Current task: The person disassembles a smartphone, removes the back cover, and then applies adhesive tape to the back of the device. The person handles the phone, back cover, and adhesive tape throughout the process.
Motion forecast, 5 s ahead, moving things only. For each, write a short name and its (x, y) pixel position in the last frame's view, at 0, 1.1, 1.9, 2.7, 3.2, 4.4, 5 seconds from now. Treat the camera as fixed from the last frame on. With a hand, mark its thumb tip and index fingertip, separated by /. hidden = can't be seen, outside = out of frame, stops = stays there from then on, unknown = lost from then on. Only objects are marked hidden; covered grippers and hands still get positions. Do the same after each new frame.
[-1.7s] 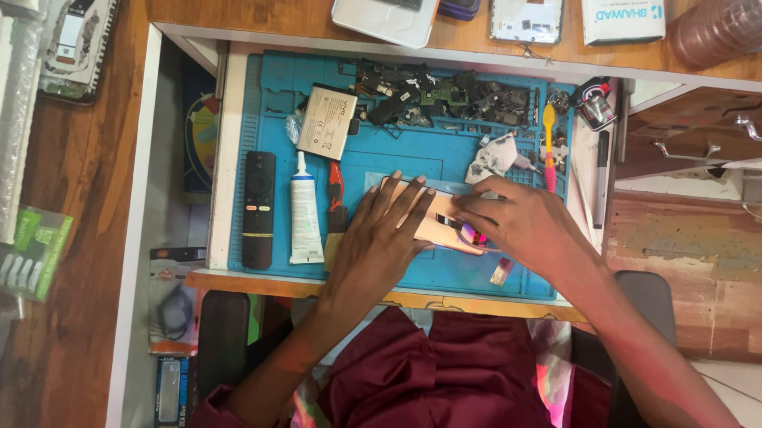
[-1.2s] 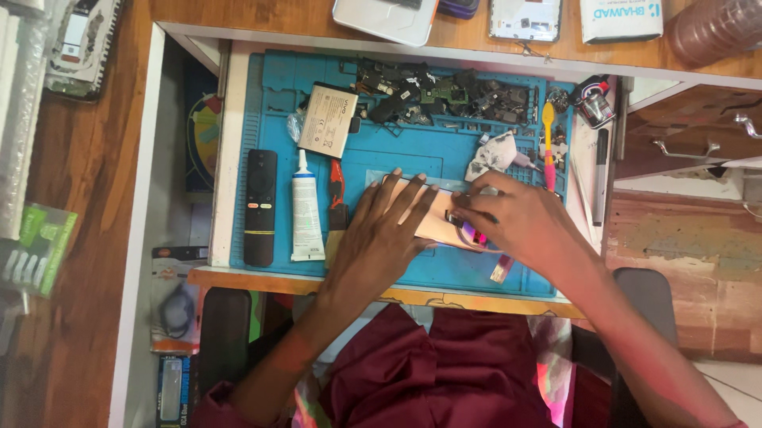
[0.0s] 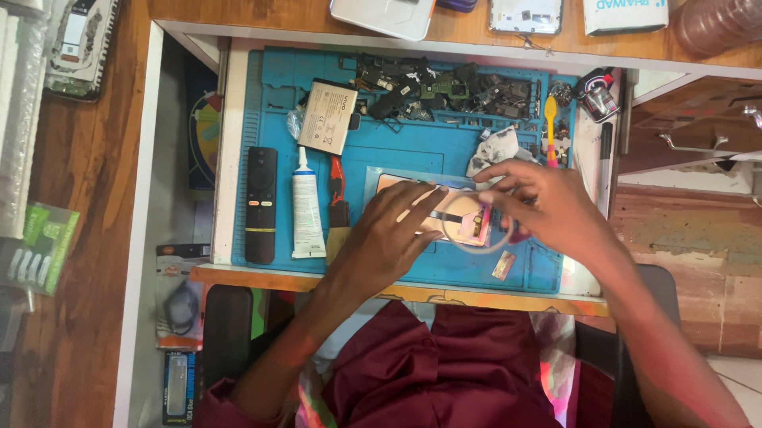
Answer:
thin adhesive tape roll: (476, 221) (516, 208) (517, 211) (516, 213) (515, 213) (516, 216) (523, 213)
left hand: (442, 239)/(443, 189) (432, 238)/(429, 192) (431, 235)/(426, 188) (431, 235)/(426, 188) (431, 235)/(426, 188) (402, 232)/(454, 189) (404, 235)/(453, 185)
right hand: (485, 198)/(476, 184) (481, 199)/(473, 184) (507, 232)/(475, 199) (508, 231)/(473, 198) (507, 232)/(472, 197) (511, 228)/(474, 198) (491, 212)/(488, 183)

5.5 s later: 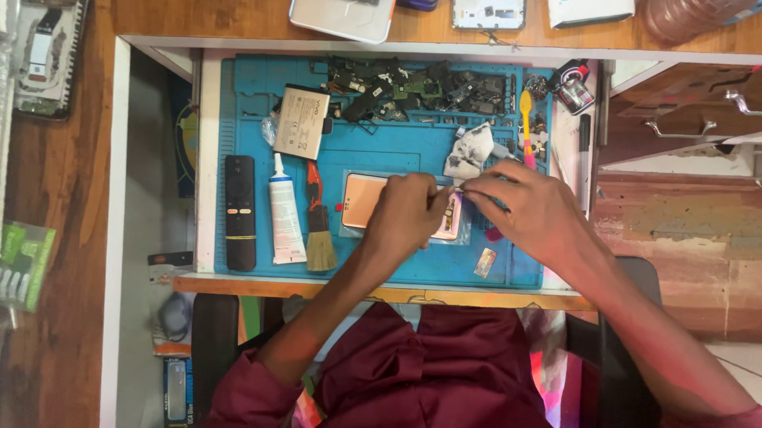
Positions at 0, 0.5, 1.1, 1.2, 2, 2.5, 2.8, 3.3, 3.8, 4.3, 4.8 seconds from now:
copper-backed phone display panel: (402, 207) (400, 207) (400, 208) (400, 207) (399, 207) (401, 205) (398, 203) (405, 210) (407, 215) (422, 201) (396, 202)
thin adhesive tape roll: (502, 197) (501, 197) (499, 204) (499, 203) (500, 212) (513, 214) (547, 219) (531, 226) (532, 222) (556, 207) (541, 204)
left hand: (453, 190)/(435, 212) (449, 191)/(432, 215) (451, 189)/(430, 214) (451, 189)/(430, 212) (450, 192)/(429, 209) (454, 191)/(430, 209) (451, 185)/(431, 205) (454, 213)/(441, 187) (438, 228)/(431, 189) (438, 184)/(428, 164) (376, 196)/(351, 156)
right hand: (476, 200)/(469, 188) (484, 208)/(467, 192) (471, 198)/(478, 191) (470, 197)/(476, 190) (469, 209)/(472, 196) (474, 214)/(475, 202) (505, 210)/(508, 196) (496, 221)/(501, 202) (502, 215)/(503, 193) (547, 196)/(551, 173) (530, 192)/(532, 173)

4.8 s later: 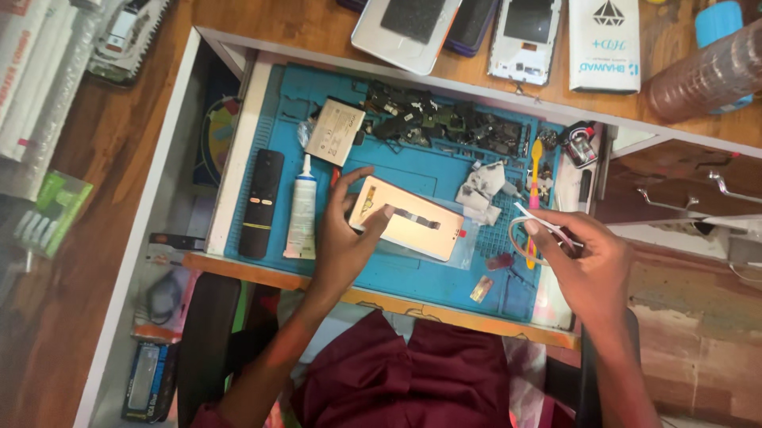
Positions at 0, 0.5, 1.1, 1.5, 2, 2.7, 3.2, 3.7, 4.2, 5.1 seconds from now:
thin adhesive tape roll: (541, 239) (526, 238) (486, 242) (497, 241) (510, 237) (419, 227) (410, 229) (413, 227) stops
left hand: (391, 211)/(371, 171) (397, 252)/(375, 182) (399, 254)/(388, 193) (417, 255)/(426, 204) (405, 225)/(402, 191) (368, 216)/(367, 204) (370, 220)/(368, 200) (372, 223)/(369, 201) (371, 224)/(372, 198) (363, 218)/(371, 193)
right hand: (531, 227)/(535, 211) (513, 227)/(515, 211) (470, 239)/(468, 223) (480, 231)/(477, 219) (494, 223)/(495, 209) (403, 209)/(397, 197) (387, 209)/(385, 195) (394, 210)/(392, 194) (393, 209)/(392, 194) (400, 210)/(399, 191)

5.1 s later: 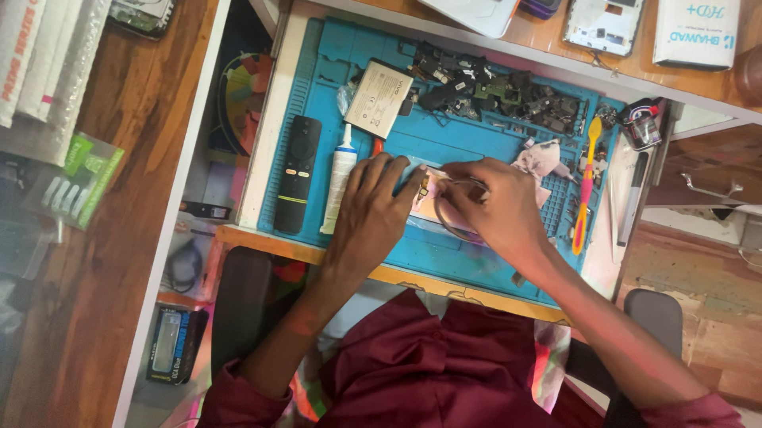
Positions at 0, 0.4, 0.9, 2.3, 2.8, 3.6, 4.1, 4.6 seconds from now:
thin adhesive tape roll: (466, 209) (485, 213) (486, 213) (486, 213) (484, 214) (485, 213) (495, 219) (494, 219)
left hand: (407, 192)/(418, 167) (407, 192)/(417, 168) (407, 191)/(418, 167) (407, 191)/(418, 167) (428, 197)/(442, 172) (436, 199)/(439, 173) (426, 194)/(428, 171) (419, 192)/(425, 171)
right hand: (449, 186)/(449, 166) (467, 208)/(455, 193) (459, 202)/(454, 184) (458, 201)/(455, 183) (458, 204)/(453, 185) (456, 201)/(451, 181) (469, 207)/(460, 185) (468, 207)/(463, 184)

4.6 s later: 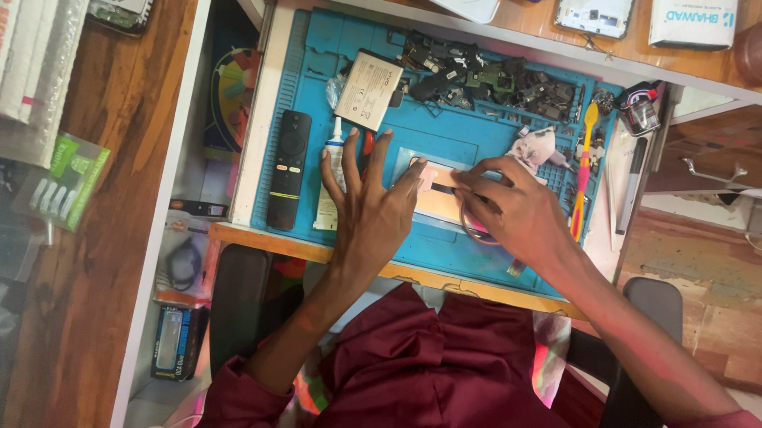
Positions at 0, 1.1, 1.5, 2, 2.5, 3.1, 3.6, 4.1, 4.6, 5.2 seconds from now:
thin adhesive tape roll: (489, 212) (491, 212) (502, 218) (502, 217) (503, 218) (507, 217) (513, 221) (541, 227) stops
left hand: (413, 186)/(418, 164) (445, 210)/(449, 172) (442, 200)/(449, 169) (439, 199)/(450, 168) (448, 211)/(452, 175) (433, 190)/(420, 162) (453, 229)/(439, 165) stops
right hand: (463, 200)/(457, 177) (465, 201)/(458, 180) (476, 209)/(468, 183) (474, 211)/(470, 183) (473, 211)/(468, 185) (474, 208)/(470, 184) (488, 210)/(482, 184) (512, 218)/(497, 196) stops

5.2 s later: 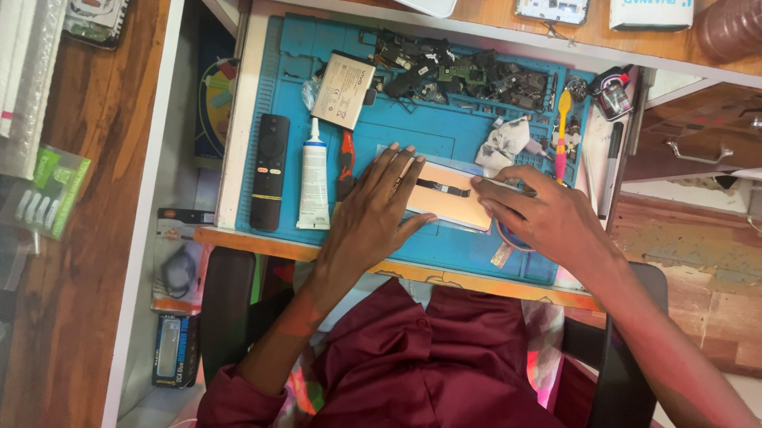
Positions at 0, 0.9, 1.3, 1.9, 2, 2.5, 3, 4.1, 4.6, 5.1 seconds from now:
left hand: (434, 222)/(417, 160) (434, 220)/(421, 160) (451, 225)/(457, 170) (449, 225)/(450, 168) (449, 223)/(450, 168) (449, 224)/(449, 167) (454, 221)/(467, 175) (485, 183)/(468, 213) stops
right hand: (494, 210)/(472, 190) (486, 210)/(470, 187) (480, 208)/(469, 187) (507, 207)/(485, 186) (507, 207)/(483, 186) (505, 208)/(484, 185) (505, 205)/(485, 184) (509, 188)/(510, 175) (506, 191)/(509, 178) (505, 196)/(506, 185)

